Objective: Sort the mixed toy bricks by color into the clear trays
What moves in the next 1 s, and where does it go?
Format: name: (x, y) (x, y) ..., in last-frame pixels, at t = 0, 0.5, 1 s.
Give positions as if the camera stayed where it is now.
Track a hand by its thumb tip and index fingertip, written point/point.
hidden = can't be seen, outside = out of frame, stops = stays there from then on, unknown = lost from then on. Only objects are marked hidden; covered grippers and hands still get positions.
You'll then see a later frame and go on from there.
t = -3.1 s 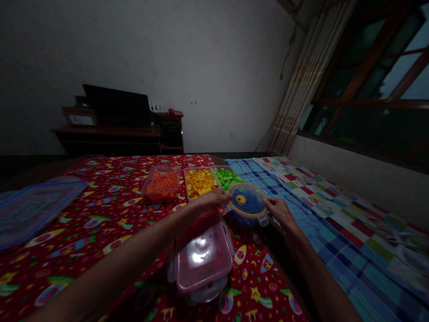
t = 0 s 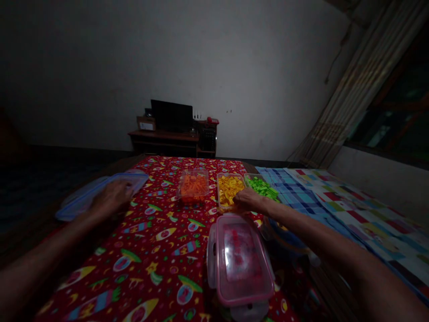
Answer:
left hand: (133, 189)/(132, 189) (122, 209)/(120, 211) (121, 201)/(118, 206)

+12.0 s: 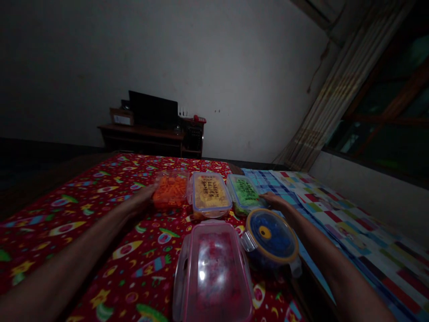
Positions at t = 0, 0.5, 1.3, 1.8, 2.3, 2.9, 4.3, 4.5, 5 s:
round lid with yellow rim: (271, 234) (271, 234) (271, 234) (271, 234) (271, 233) (265, 227) stops
pink rectangular lid: (214, 271) (214, 271) (214, 271) (214, 271) (217, 270) (220, 264) (220, 256) stops
clear tray of orange bricks: (170, 192) (175, 193) (179, 190) (184, 191) (173, 192) stops
round container of blue bricks: (269, 249) (269, 249) (269, 249) (269, 249) (270, 248) (263, 241) stops
left hand: (162, 182)/(169, 190) (168, 185)/(171, 185) (177, 182)/(179, 173) (187, 188)/(193, 182) outside/(179, 264) (203, 311)/(195, 263) (98, 303)/(116, 273) (96, 304)/(115, 278) (94, 304)/(116, 278)

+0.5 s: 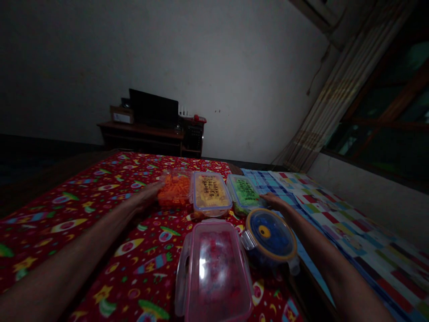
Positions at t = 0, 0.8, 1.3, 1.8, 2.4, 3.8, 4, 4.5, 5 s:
round lid with yellow rim: (271, 234) (271, 234) (271, 234) (271, 232) (265, 226) stops
pink rectangular lid: (216, 270) (216, 270) (216, 270) (217, 267) (221, 262) (220, 254) stops
clear tray of orange bricks: (176, 191) (180, 189) (185, 190) (174, 191) stops
clear tray of red bricks: (216, 280) (216, 280) (216, 280) (216, 280) (219, 275) stops
round container of blue bricks: (269, 249) (269, 249) (269, 249) (269, 247) (263, 240) stops
left hand: (169, 184)/(172, 184) (178, 181)/(180, 172) (188, 187)/(194, 181) outside/(181, 261) (204, 307)/(196, 260) (101, 298)/(118, 270) (98, 299)/(116, 275) stops
right hand: (260, 196)/(261, 200) (272, 199)/(266, 193) (294, 229)/(289, 219) (287, 259)/(291, 232) (269, 260)/(268, 239) outside outside outside outside

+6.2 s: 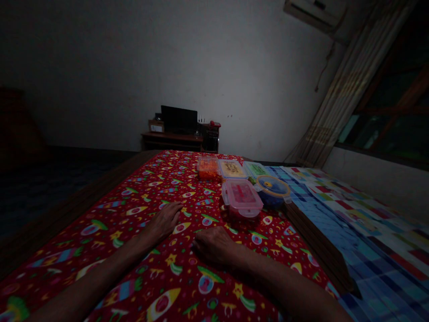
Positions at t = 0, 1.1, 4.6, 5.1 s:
left hand: (178, 213)/(184, 208) (179, 213)/(184, 208) (228, 175)/(230, 174) (228, 173)/(230, 176)

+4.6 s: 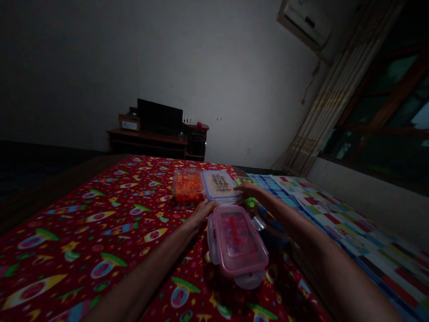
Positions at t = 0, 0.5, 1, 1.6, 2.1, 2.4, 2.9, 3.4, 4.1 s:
round lid with yellow rim: (269, 221) (269, 221) (269, 221) (269, 221) (274, 218) (276, 217) (280, 210) (245, 217) (110, 168)
pink rectangular lid: (237, 239) (237, 239) (237, 239) (237, 239) (237, 239) (237, 239) (238, 237) (233, 217) (95, 159)
blue-rimmed rectangular lid: hidden hidden (237, 164) (127, 195) (69, 205) (62, 207) (62, 207) (62, 207) hidden
blue-rimmed rectangular lid: hidden hidden (234, 161) (123, 193) (73, 202) (68, 206) (68, 206) (68, 206) hidden
left hand: (219, 201)/(221, 197) (218, 200)/(221, 200) (218, 192)/(217, 190) (118, 188)/(119, 179) (66, 176)/(52, 184) (156, 194)/(155, 193) (224, 226)/(215, 228) (219, 208)/(221, 206) (102, 169)/(86, 158)

